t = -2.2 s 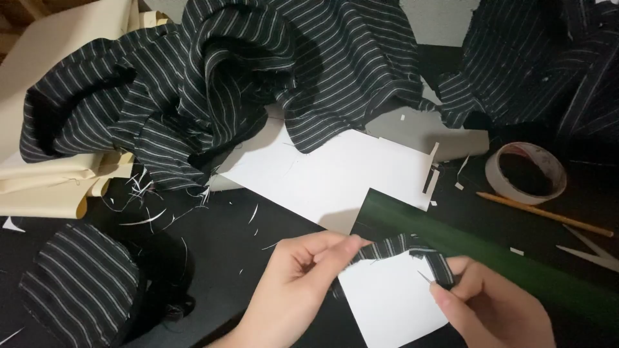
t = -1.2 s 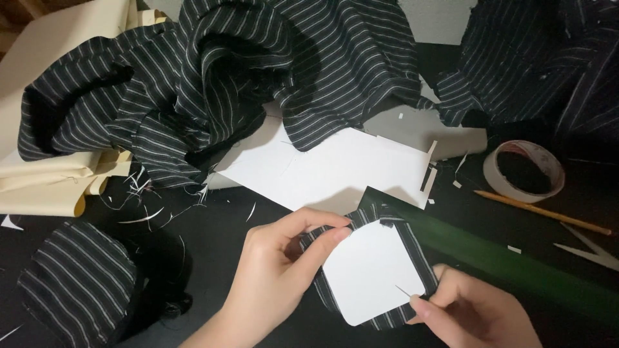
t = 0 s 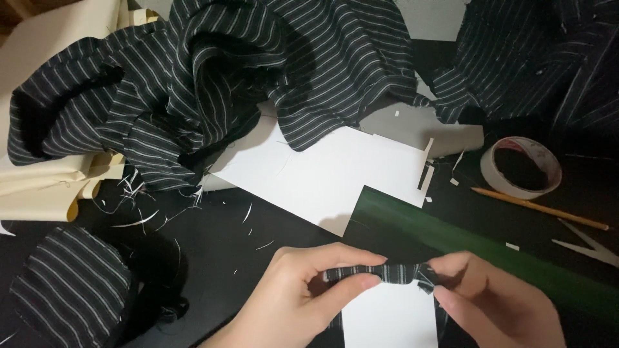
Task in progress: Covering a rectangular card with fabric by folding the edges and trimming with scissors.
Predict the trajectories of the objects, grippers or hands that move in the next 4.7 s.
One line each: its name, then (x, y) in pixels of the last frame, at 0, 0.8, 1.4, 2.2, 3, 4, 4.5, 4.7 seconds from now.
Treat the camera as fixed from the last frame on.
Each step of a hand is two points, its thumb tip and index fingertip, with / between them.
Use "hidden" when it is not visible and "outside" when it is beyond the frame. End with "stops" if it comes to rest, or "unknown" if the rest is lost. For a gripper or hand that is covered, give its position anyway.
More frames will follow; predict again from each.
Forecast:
white card with striped fabric cover: (389, 309) (387, 329) (389, 327) (390, 328) (396, 331) (417, 343) (404, 344) outside
sewing needle with black thread: (427, 281) (413, 312) (417, 306) (414, 309) (412, 311) (408, 327) (408, 313) (419, 319)
left hand: (373, 281)/(388, 260) (399, 305)/(396, 296) (396, 299)/(397, 287) (400, 302)/(391, 301) (409, 309)/(393, 312) (422, 330)/outside (412, 341)/(402, 326) outside/(412, 340)
right hand: (436, 288)/(442, 322) (424, 311)/(451, 343) (427, 307)/(454, 344) (425, 314)/outside (418, 316)/outside (439, 320)/(443, 327) outside (455, 342)/(442, 328)

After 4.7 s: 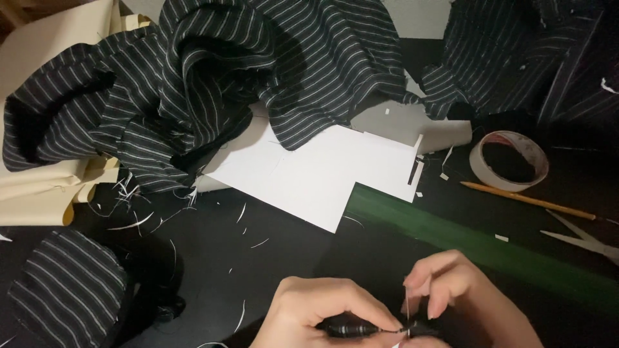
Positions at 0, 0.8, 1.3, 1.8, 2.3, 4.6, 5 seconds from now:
white card with striped fabric cover: (377, 334) outside outside (346, 336) outside outside (355, 335)
sewing needle with black thread: (407, 308) (395, 305) (393, 299) (349, 257) (376, 287) hidden hidden
left hand: (403, 339)/(397, 326) outside/(390, 339) (380, 337)/(369, 345) (347, 291)/(346, 291) (366, 314)/(354, 302) (368, 308)/(365, 287) (373, 301)/(363, 286)
right hand: (440, 328)/(429, 316) (455, 300)/(424, 265) (402, 280)/(363, 263) outside/(492, 342) (376, 263)/(362, 270) (575, 332)/(541, 299) (377, 294)/(385, 326)

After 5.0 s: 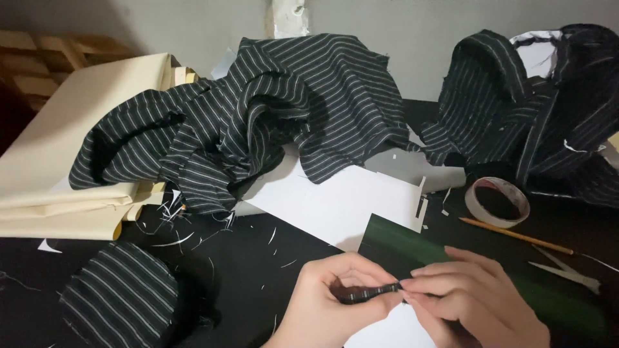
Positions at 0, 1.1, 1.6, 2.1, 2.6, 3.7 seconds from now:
white card with striped fabric cover: (390, 325) (392, 330) (383, 338) (399, 347) outside outside
left hand: (403, 297)/(395, 286) (400, 301)/(405, 284) (394, 312)/(396, 291) (407, 323)/(401, 309) (412, 335)/(406, 319) (415, 346)/outside
right hand: (407, 291)/(415, 315) (613, 237)/(589, 253) unknown

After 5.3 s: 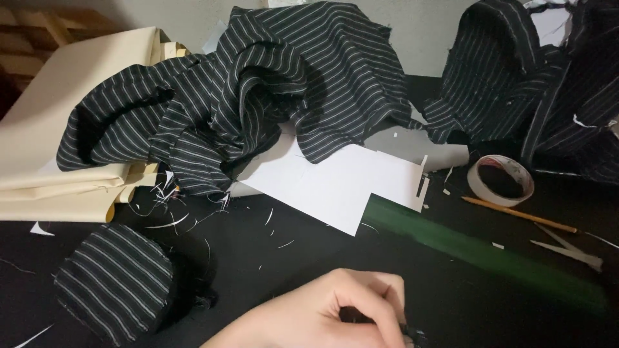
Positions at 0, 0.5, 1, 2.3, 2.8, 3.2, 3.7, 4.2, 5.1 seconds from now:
white card with striped fabric cover: (410, 337) (391, 327) (388, 330) (355, 300) (376, 301) (377, 300) (378, 301) (378, 304) (373, 307)
sewing needle with black thread: hidden hidden hidden hidden (411, 261) (411, 260) (410, 260) (414, 256) (421, 237)
left hand: (401, 344)/outside (398, 343)/(438, 297) (395, 345)/(425, 304) (382, 311)/(410, 252) (386, 308)/(407, 239) (392, 307)/(408, 233) (392, 307)/(408, 233) (394, 312)/(413, 240) (397, 319)/(428, 271)

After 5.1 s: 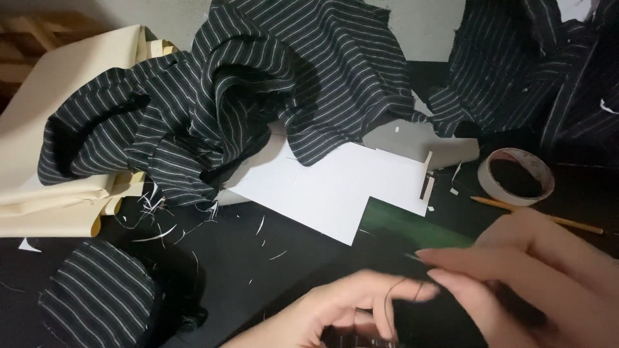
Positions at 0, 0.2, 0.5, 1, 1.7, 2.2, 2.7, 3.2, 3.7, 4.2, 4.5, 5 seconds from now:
white card with striped fabric cover: (358, 340) (352, 341) (353, 338) outside stops
sewing needle with black thread: (414, 256) (410, 264) (410, 260) (396, 271) (404, 281) (400, 280) (395, 277) (398, 265) (398, 277) (394, 276) stops
notched white paper sheet: (332, 185) (332, 185) (332, 185) (332, 185) (332, 185) (332, 185) (332, 185) (333, 221) (336, 244) stops
left hand: outside/(425, 293) outside outside (395, 301)/(379, 279) (408, 296)/(411, 288) (396, 294)/(401, 295) (377, 274)/(377, 254) (375, 292)/(368, 243) (393, 289)/(386, 289) (388, 281)/(388, 283) (383, 281)/(387, 287) (378, 286)/(381, 293)
right hand: (449, 243)/(421, 233) (445, 248)/(417, 239) (441, 265)/(410, 251) (410, 280)/(395, 285) (409, 283)/(404, 292) (412, 284)/(404, 284) (412, 287)/(402, 278) (416, 276)/(404, 269) (408, 283)/(402, 281) (404, 281)/(399, 279) (402, 282)/(396, 279) (402, 281)/(393, 274)

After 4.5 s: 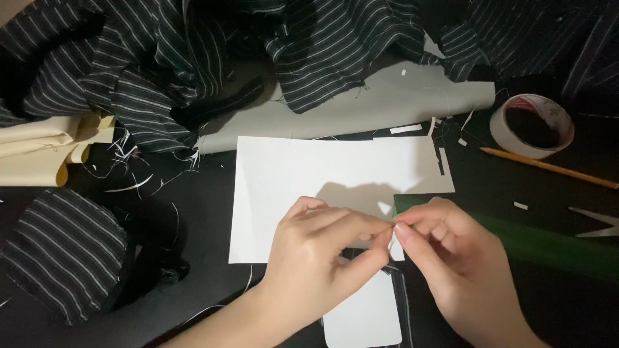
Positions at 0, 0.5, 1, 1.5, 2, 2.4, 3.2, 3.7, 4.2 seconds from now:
left hand: (382, 229)/(386, 235) (376, 235)/(379, 241) (373, 236)/(378, 240) (368, 244)/(370, 244) (370, 240)/(379, 246) (382, 236)/(377, 232) (381, 230)/(381, 242) (381, 229)/(385, 239) (378, 231)/(379, 236)
right hand: (402, 232)/(395, 229) (402, 230)/(393, 223) (398, 230)/(389, 223) (398, 234)/(391, 228) (395, 236)/(380, 236) (398, 235)/(387, 229) (399, 235)/(391, 231) (401, 239)/(388, 236) (399, 236)/(393, 236)

